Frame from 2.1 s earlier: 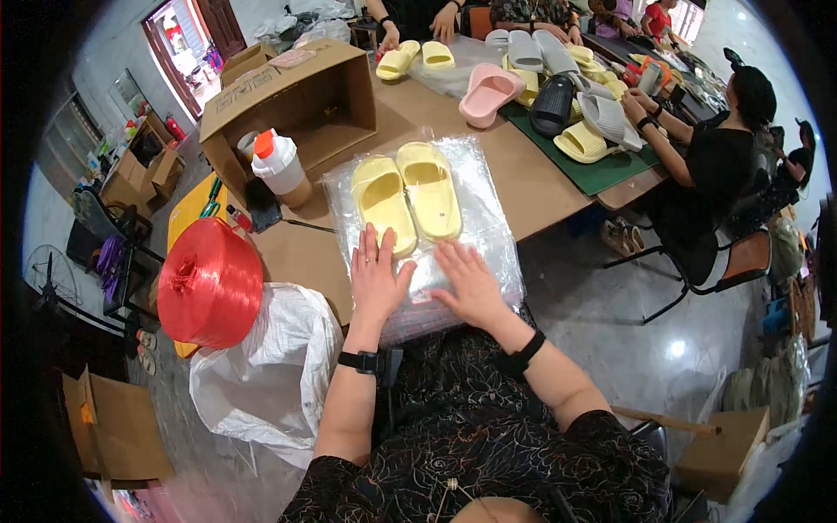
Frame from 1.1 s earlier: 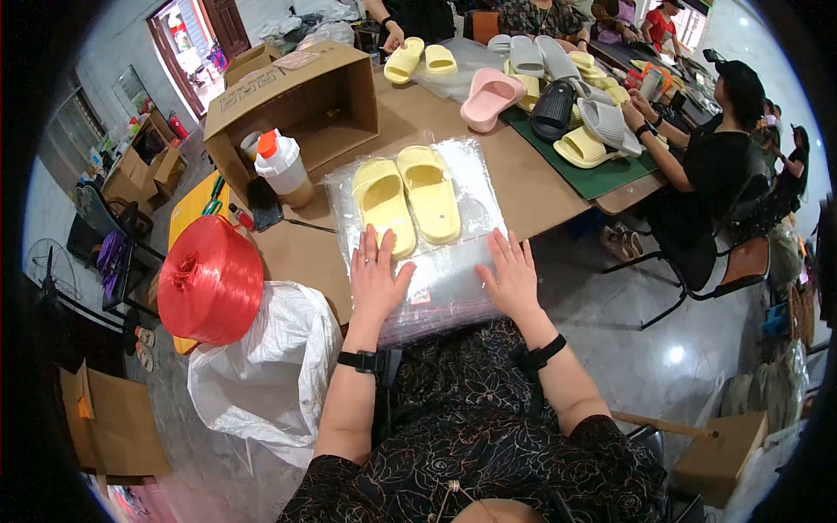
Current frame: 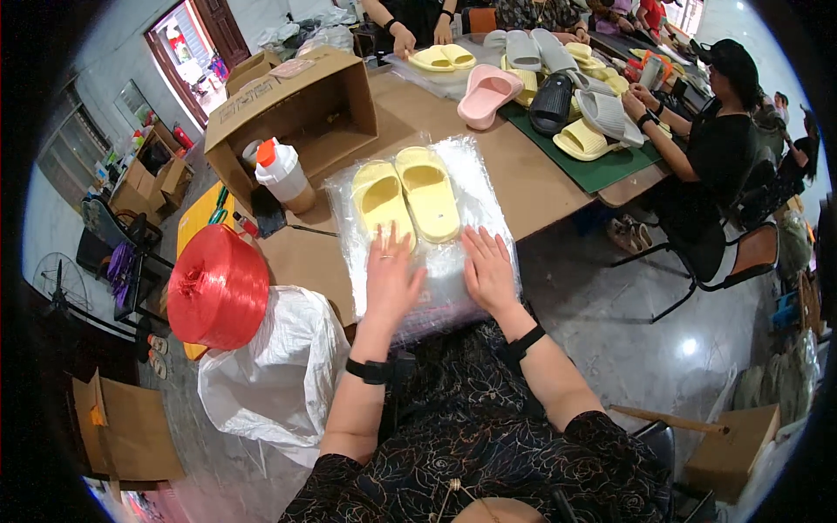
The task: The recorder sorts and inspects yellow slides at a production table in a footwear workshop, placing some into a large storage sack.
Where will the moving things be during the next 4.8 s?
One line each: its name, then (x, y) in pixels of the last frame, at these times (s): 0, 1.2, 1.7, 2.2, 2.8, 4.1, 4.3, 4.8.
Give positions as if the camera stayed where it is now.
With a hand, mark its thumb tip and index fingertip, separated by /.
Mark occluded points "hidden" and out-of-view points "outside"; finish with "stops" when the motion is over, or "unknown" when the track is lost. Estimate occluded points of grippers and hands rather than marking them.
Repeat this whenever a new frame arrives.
left hand: (423, 270)/(407, 232) (398, 289)/(387, 263) (425, 308)/(427, 275) (383, 318)/(388, 296) (392, 263)/(377, 234) (399, 259)/(371, 232) stops

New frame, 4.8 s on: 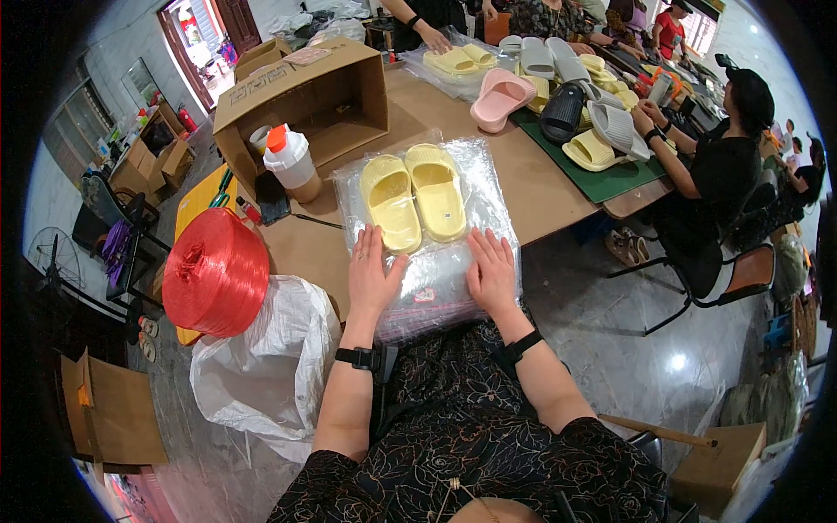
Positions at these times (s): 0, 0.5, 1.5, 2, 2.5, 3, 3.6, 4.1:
left hand: (402, 257)/(376, 226) (386, 258)/(363, 229) unknown
right hand: (475, 264)/(472, 237) (461, 263)/(463, 234) (467, 266)/(466, 236) (513, 267)/(511, 251) (686, 313)/(672, 318) (732, 396)/(723, 402) (755, 364)/(748, 384) (785, 337)/(772, 347)

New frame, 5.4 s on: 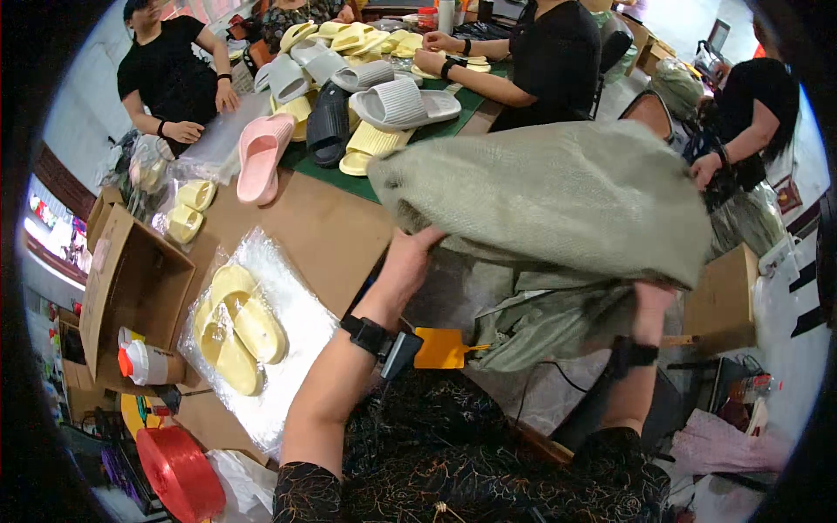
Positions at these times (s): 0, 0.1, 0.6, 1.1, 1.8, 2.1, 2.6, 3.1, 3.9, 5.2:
large green woven sack: (549, 229) (538, 229) (478, 290) (465, 311) (507, 269) (494, 265) (452, 293) (461, 297) (487, 285) (458, 245)
left hand: (445, 222)/(439, 203) (468, 216)/(462, 189) (505, 365)/(550, 358) (486, 405)/(527, 390) (489, 390)/(488, 387) (500, 409)/(499, 403) (492, 414)/(496, 410) (458, 311)/(438, 295) (412, 198)/(410, 186) (375, 222)/(378, 225)
right hand: (679, 264)/(662, 244) (638, 278)/(621, 277) (528, 257)/(523, 229) (504, 250)/(494, 249) (608, 238)/(609, 192) (440, 289)/(439, 245) (455, 303)/(459, 317) (439, 330)/(435, 311) (641, 185)/(633, 182) (451, 226)/(456, 224)

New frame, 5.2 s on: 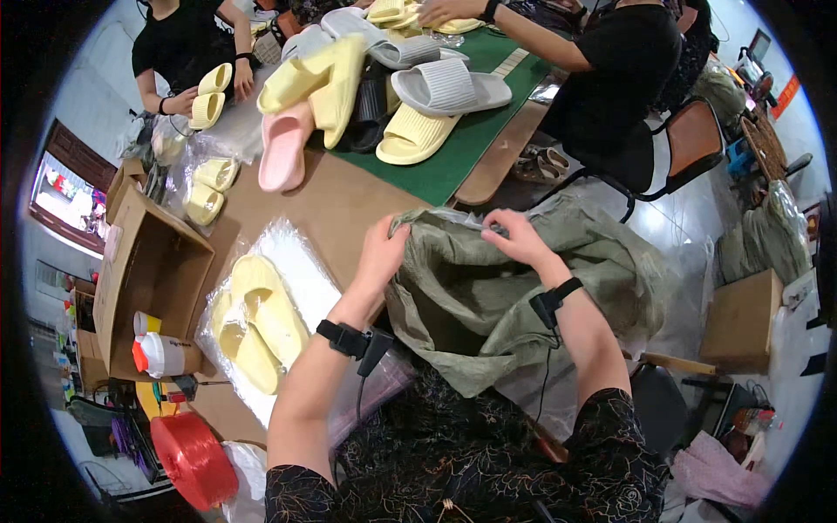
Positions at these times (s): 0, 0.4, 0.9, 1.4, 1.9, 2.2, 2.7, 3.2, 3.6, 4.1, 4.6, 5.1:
large green woven sack: (510, 290) (522, 271) (517, 261) (505, 259) (530, 270) (551, 276) (544, 271) (538, 262) (537, 255) (541, 264) (478, 346) (450, 447)
black stool with wooden legs: (654, 405) (654, 405) (654, 405) (654, 405) (654, 405) (654, 405) (654, 405) (641, 414) (622, 383) (608, 377) (616, 408) (616, 408)
left hand: (404, 221)/(407, 223) (414, 233)/(434, 214) (424, 221)/(435, 204) (405, 209)/(404, 200) (463, 247)/(460, 210) (486, 356)/(500, 325) (474, 333)/(488, 313) (466, 341)/(482, 323) (471, 344)/(488, 321) (486, 311)/(493, 282) (493, 305)/(495, 284) (535, 364)/(559, 329)
right hand: (486, 227)/(491, 224) (499, 183)/(495, 186) (511, 161)/(501, 157) (509, 188)/(500, 171) (581, 226)/(576, 214) (655, 299)/(657, 298) (606, 393)/(612, 384) (591, 410)/(602, 409) (593, 366)/(597, 368) (552, 340)/(555, 331) (475, 310)/(442, 288) (634, 400)/(658, 389)

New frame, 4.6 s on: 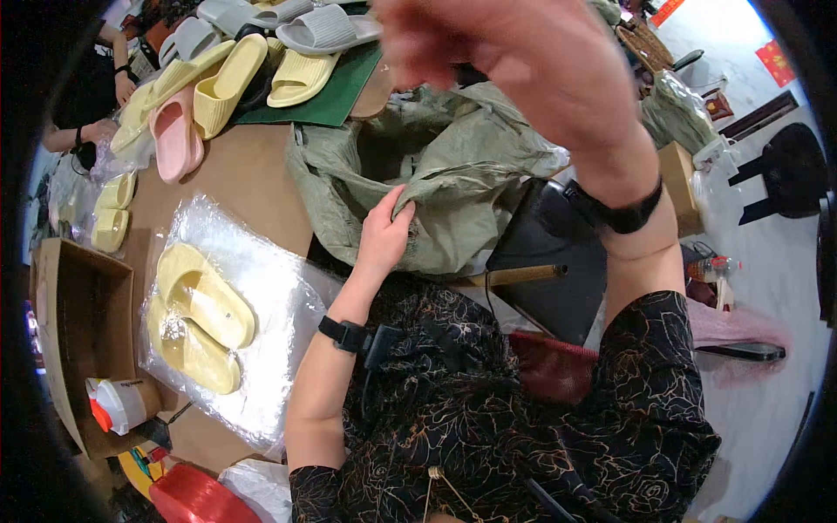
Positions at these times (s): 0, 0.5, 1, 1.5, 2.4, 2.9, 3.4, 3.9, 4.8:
large green woven sack: (418, 177) (449, 165) (449, 177) (479, 180) (479, 182) (480, 186) (484, 179) (497, 170) (497, 170)
left hand: (413, 202)/(408, 185) (476, 234)/(485, 194) (499, 300)/(514, 260) (520, 300)/(539, 262) (527, 294)/(547, 271) (514, 309)/(524, 297) (527, 290)/(526, 276) (511, 284)/(520, 255) (226, 372)/(199, 363)
right hand: outside/(383, 41) (585, 241)/(602, 229) (520, 133)/(518, 115) (620, 142)/(618, 137) (583, 171)/(578, 170) (551, 240)/(543, 258) (584, 245)/(593, 239) (238, 490)/(261, 454) (177, 323)/(182, 300)

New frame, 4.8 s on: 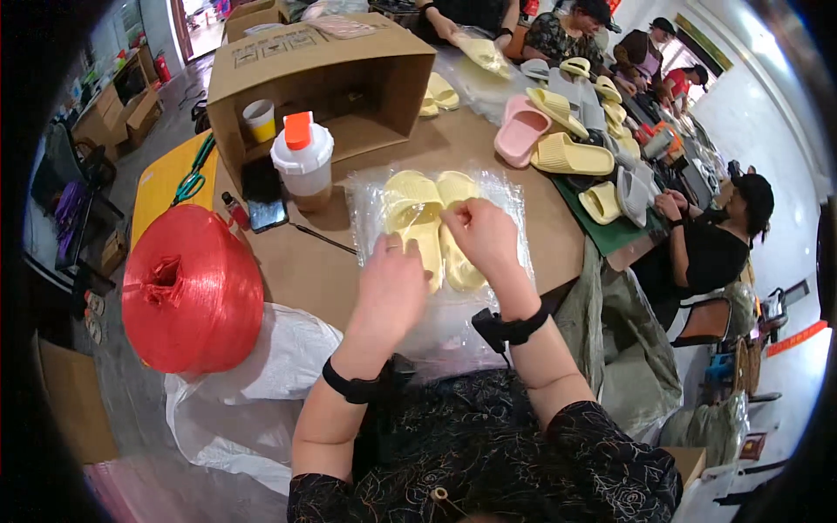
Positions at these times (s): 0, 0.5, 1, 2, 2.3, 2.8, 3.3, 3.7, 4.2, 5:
pair of yellow slides in a clear plastic bag: (430, 228) (427, 222) (625, 299) (601, 349) stops
pair of yellow ribbed slides: (566, 137) (566, 137) (566, 137) (566, 137) (566, 137) (562, 167) (574, 165) (490, 249) (478, 259) (506, 248)
left hand: (430, 282)/(417, 252) (414, 287)/(380, 251) (394, 276)/(379, 254) (392, 283)/(374, 256) (397, 295)/(378, 265) (407, 299)/(386, 268) (410, 289)/(384, 259) (409, 286)/(385, 258) (412, 285)/(383, 257) (411, 284)/(394, 256)
right hand: (445, 217)/(461, 214) (428, 210)/(436, 207) (617, 293)/(620, 288) (594, 238)/(597, 233) (551, 176)/(560, 165) (535, 176)/(542, 179) (585, 164)/(582, 165) (464, 232)/(463, 239) (456, 283)/(463, 274) (509, 237)/(519, 244)

